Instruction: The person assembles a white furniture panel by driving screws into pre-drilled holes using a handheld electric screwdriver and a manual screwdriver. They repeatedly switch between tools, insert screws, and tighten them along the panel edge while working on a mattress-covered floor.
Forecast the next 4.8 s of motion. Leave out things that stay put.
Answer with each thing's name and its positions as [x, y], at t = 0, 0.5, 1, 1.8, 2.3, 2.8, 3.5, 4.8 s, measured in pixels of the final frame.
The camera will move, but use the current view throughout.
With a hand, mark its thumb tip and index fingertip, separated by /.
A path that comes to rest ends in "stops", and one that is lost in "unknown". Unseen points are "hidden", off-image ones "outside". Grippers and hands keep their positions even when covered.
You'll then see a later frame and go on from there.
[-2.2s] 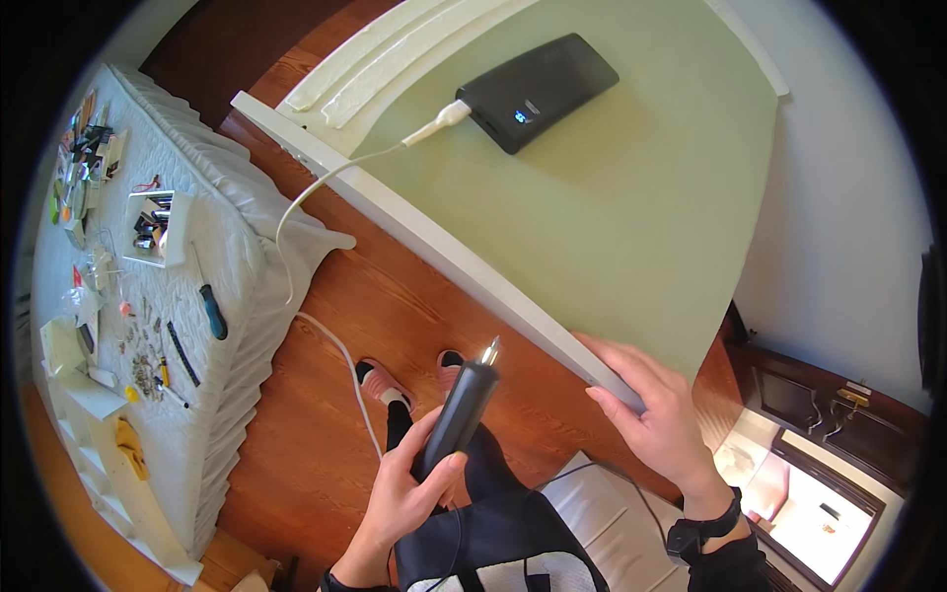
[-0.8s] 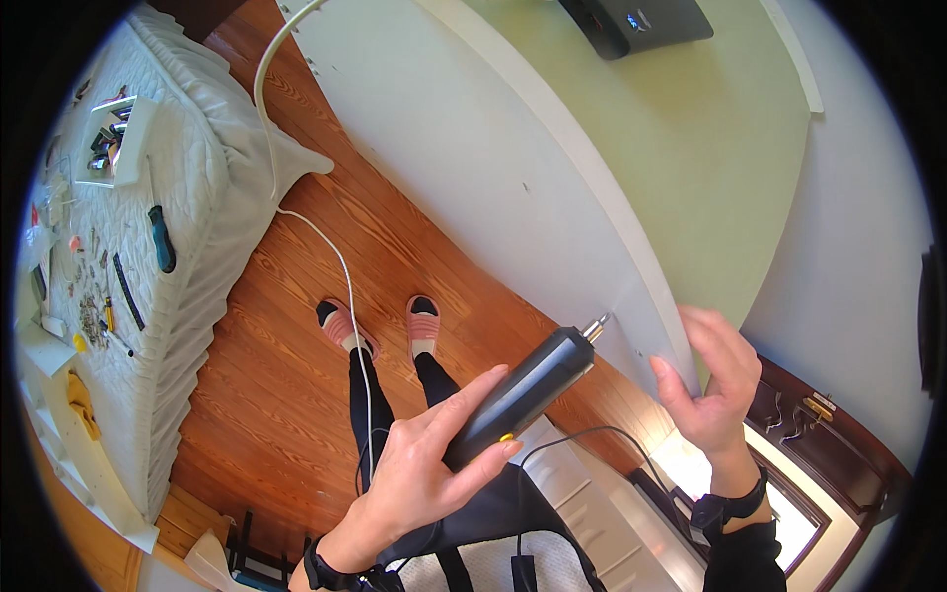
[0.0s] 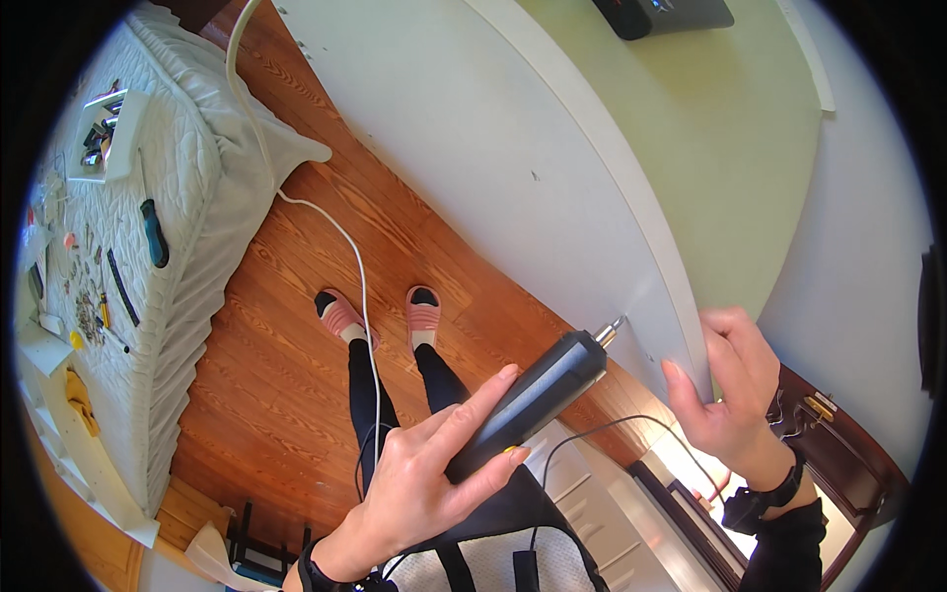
right hand: [677, 360]/[676, 315] [671, 370]/[675, 316] [691, 370]/[682, 323] [686, 381]/[673, 321] stops

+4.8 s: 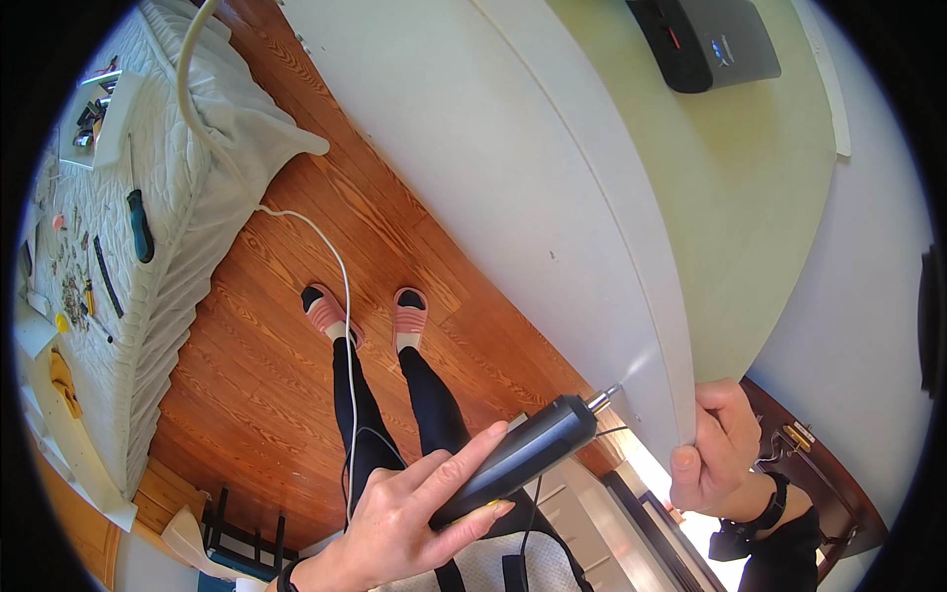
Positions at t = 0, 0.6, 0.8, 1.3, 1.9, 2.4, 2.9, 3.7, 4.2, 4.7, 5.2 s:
black electric screwdriver: [518, 457] [518, 458] [518, 457] [517, 460] [505, 458] [359, 385] [171, 229] [138, 245] hidden [137, 176] hidden
blue-handled manual screwdriver: [139, 215] [139, 215] [139, 215] [139, 215] [139, 215] [139, 215] [138, 196] [59, 251] [59, 251] hidden hidden
left hand: [506, 513]/[496, 425] [506, 515]/[497, 427] [505, 516]/[495, 427] [504, 515]/[495, 428] [496, 509]/[485, 409] [328, 449]/[319, 351] [157, 254]/[153, 229] [116, 268]/[115, 246] unknown

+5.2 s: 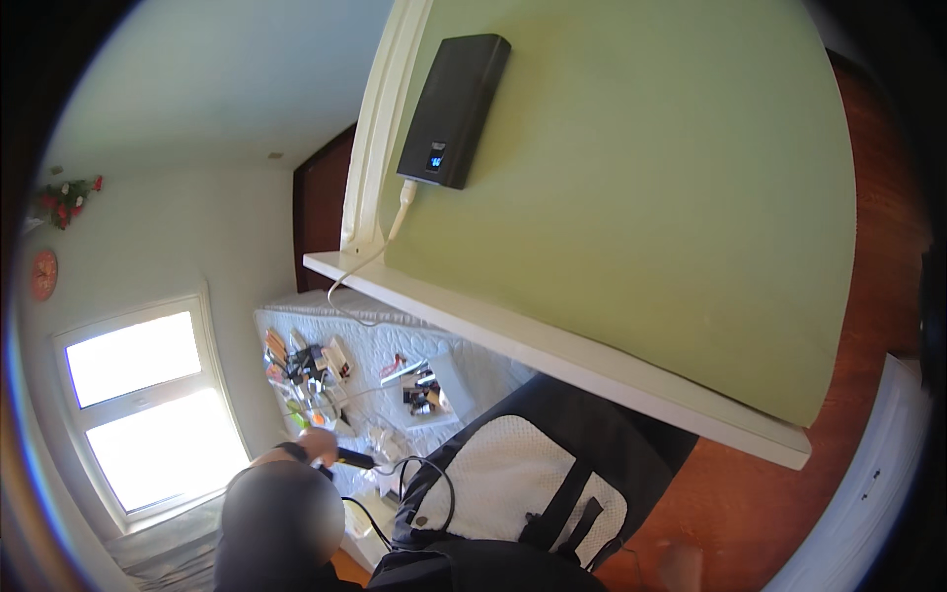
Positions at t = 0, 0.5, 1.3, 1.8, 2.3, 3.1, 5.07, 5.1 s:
black electric screwdriver: [348, 457] [454, 364] [317, 314] [500, 412] [516, 397] [507, 401] [516, 415] [516, 415]
left hand: [327, 463]/[327, 454] [420, 368]/[424, 352] [348, 326]/[347, 325] [477, 439]/[513, 406] [500, 429]/[532, 400] [496, 425]/[522, 381] [506, 430]/[534, 399] [507, 431]/[534, 400]
right hand: [666, 557]/[662, 550] [753, 416]/[788, 433] [807, 362]/[850, 355] [675, 455]/[751, 488] [520, 396]/[524, 349] [513, 396]/[505, 373] [519, 395]/[515, 381] [520, 394]/[516, 373]

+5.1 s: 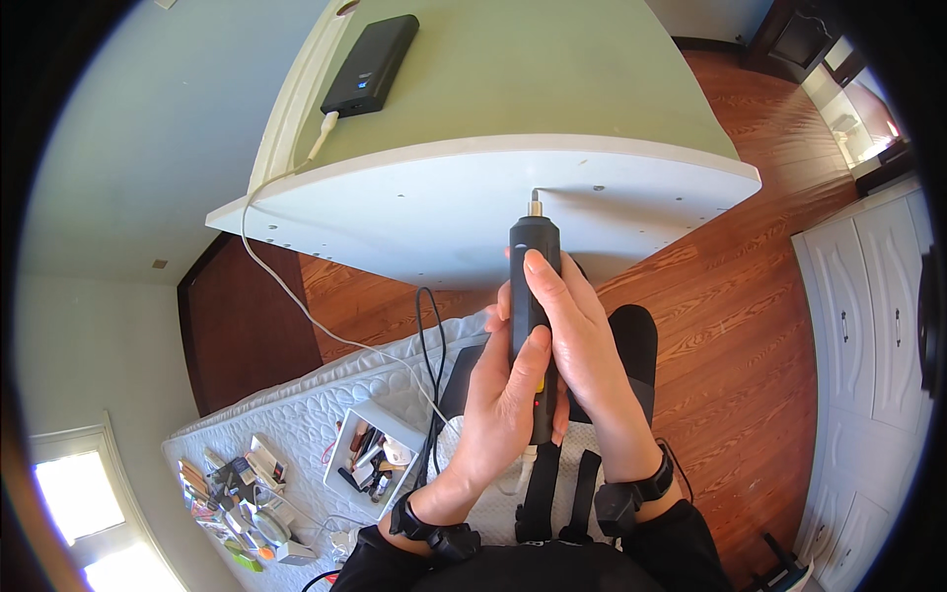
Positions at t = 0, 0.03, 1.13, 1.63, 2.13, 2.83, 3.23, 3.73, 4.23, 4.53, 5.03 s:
black electric screwdriver: [533, 314] [533, 314] [529, 312] [534, 311] [539, 308] [540, 308] [543, 310] [572, 313] [576, 314] [577, 312] [558, 310]
left hand: [532, 332]/[537, 309] [533, 332]/[537, 309] [535, 332]/[521, 293] [539, 331]/[527, 292] [547, 330]/[534, 295] [547, 334]/[528, 290] [551, 332]/[540, 296] [579, 333]/[580, 321] [579, 332]/[588, 326] [582, 331]/[587, 320] [568, 328]/[567, 312]
right hand: [538, 253]/[515, 280] [538, 252]/[512, 273] [538, 248]/[499, 256] [543, 245]/[505, 253] [547, 240]/[511, 252] unknown

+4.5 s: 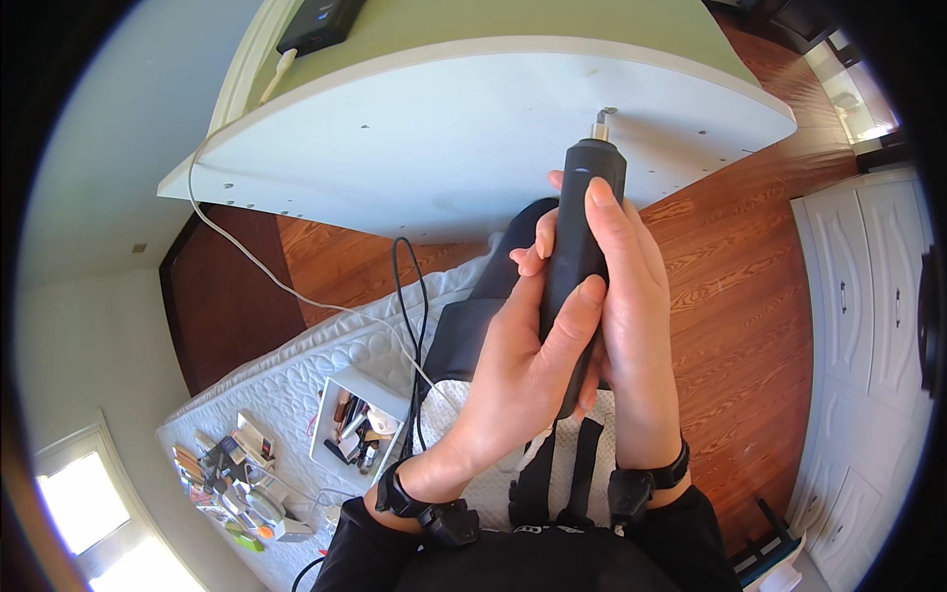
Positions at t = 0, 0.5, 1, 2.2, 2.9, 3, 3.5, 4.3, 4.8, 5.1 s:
black electric screwdriver: [577, 262] [554, 260] [524, 263] [532, 258] [534, 258] [536, 257] [542, 254] [567, 254] [571, 252] [560, 254]
left hand: [584, 285]/[587, 272] [568, 282]/[564, 263] [534, 284]/[534, 256] [541, 283]/[543, 256] [545, 279]/[542, 250] [547, 279]/[543, 250] [555, 273]/[547, 245] [576, 277]/[566, 241] [582, 272]/[571, 241] [571, 271]/[560, 237]
right hand: [611, 177]/[560, 205] [579, 172]/[536, 203] [531, 175]/[494, 190] [544, 174]/[499, 190] [544, 174]/[500, 189] [547, 172]/[502, 188] [551, 168]/[505, 188] [573, 167]/[529, 183] [570, 175]/[530, 190] [554, 174]/[523, 207]

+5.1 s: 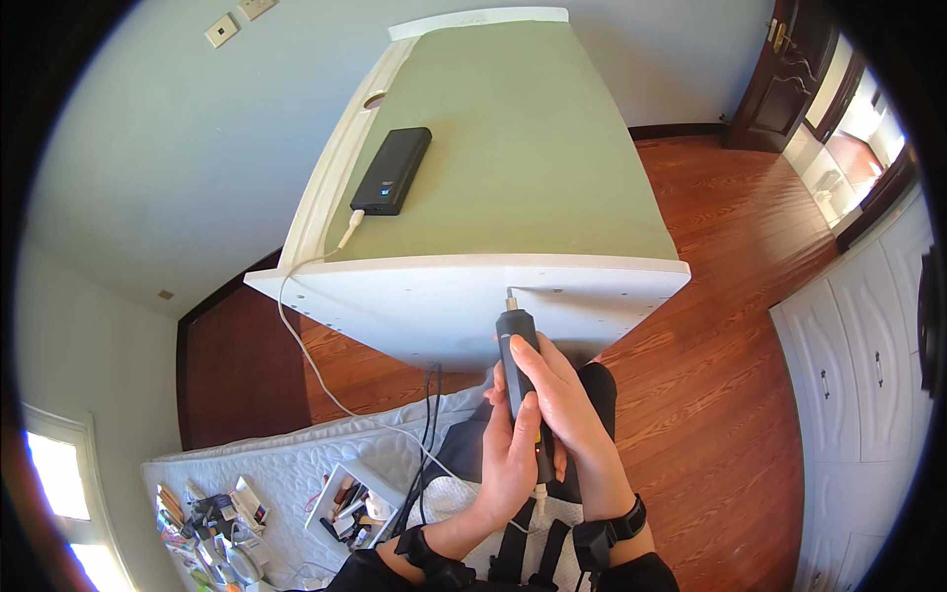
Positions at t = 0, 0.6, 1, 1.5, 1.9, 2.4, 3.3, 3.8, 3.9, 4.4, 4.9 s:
black electric screwdriver: [524, 386] [520, 389] [507, 392] [514, 391] [518, 390] [517, 392] [470, 393] [277, 509] [293, 521] [309, 536] [309, 536]
left hand: [529, 397]/[528, 374] [522, 403]/[520, 379] [511, 405]/[519, 400] [514, 403]/[534, 404] [518, 404]/[536, 406] [517, 405]/[538, 405] [467, 431]/[471, 416] [288, 509]/[289, 522] [305, 521]/[300, 532] [367, 579]/[371, 587] outside
right hand: [520, 336]/[502, 354] [521, 336]/[497, 341] [519, 351]/[519, 345] [551, 298]/[559, 250] [552, 298]/[561, 250] [539, 292]/[561, 252] [542, 290]/[569, 253] [573, 257]/[609, 221] [578, 256]/[613, 221] [604, 239]/[637, 207] [603, 236]/[643, 199]

